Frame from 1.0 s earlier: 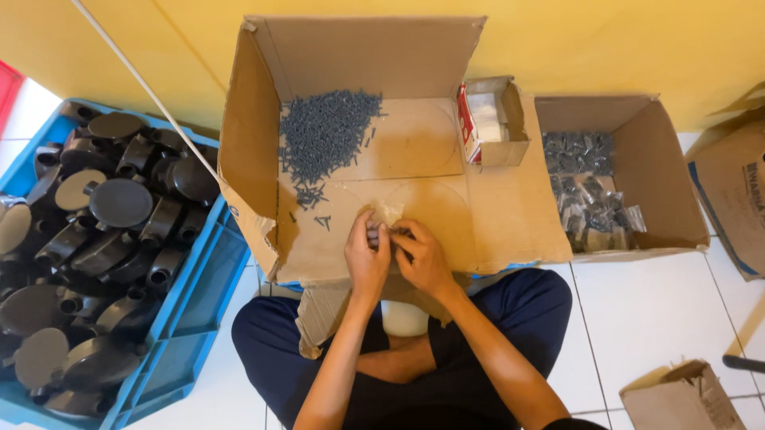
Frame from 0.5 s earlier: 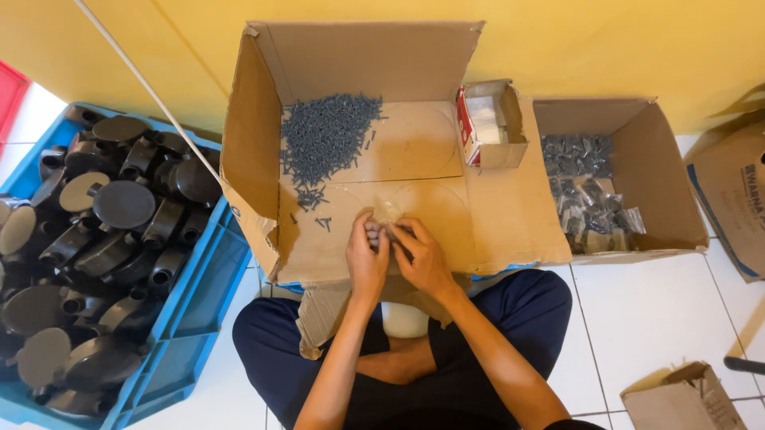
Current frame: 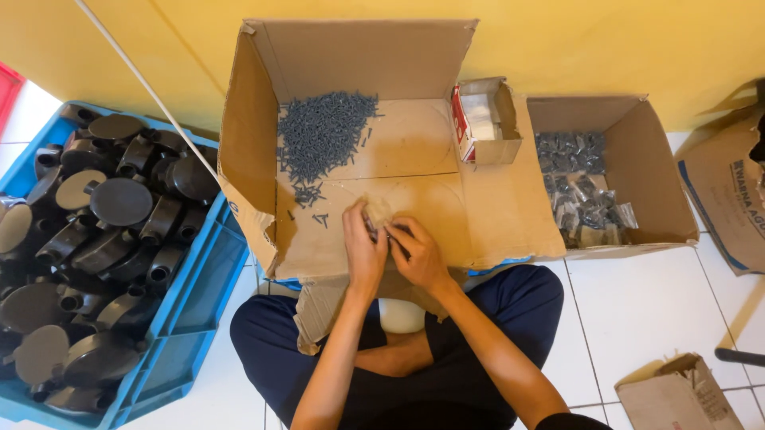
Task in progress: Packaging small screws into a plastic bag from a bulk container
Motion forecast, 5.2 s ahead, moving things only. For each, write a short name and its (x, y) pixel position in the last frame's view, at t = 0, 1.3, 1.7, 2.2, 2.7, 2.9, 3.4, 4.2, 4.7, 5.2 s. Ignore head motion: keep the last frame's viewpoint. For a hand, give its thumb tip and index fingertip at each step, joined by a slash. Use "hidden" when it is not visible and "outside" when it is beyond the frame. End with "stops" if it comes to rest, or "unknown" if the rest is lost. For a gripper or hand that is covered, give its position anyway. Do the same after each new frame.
small clear plastic bag of screws: (377, 216) (363, 76) (368, 68) (368, 54) (372, 46) (372, 54) (373, 28) (373, 21) (370, 19) (352, 28)
left hand: (382, 226)/(367, 201) (360, 81)/(368, 50) (348, 81)/(357, 53) (359, 65)/(367, 46) (365, 56)/(365, 59) (360, 54)/(361, 58) (360, 69)/outside (359, 32)/(365, 7) (349, 36)/(360, 6) (350, 29)/(345, 13)
right hand: (391, 239)/(384, 224) (381, 92)/(380, 85) (393, 73)/(392, 71) (390, 65)/(389, 64) (391, 49)/(379, 55) (395, 68)/(381, 67) (380, 29)/(362, 31) (379, 11)/(356, 26) (376, 13)/(352, 30) (383, 21)/(369, 11)

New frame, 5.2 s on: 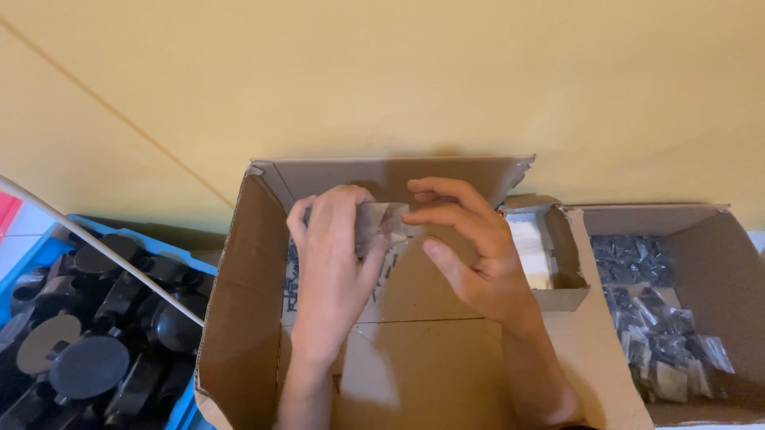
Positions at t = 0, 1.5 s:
small clear plastic bag of screws: (381, 227) (388, 241)
left hand: (379, 225)/(373, 210) (396, 238)/(397, 225)
right hand: (428, 237)/(408, 220) (399, 278)/(385, 253)

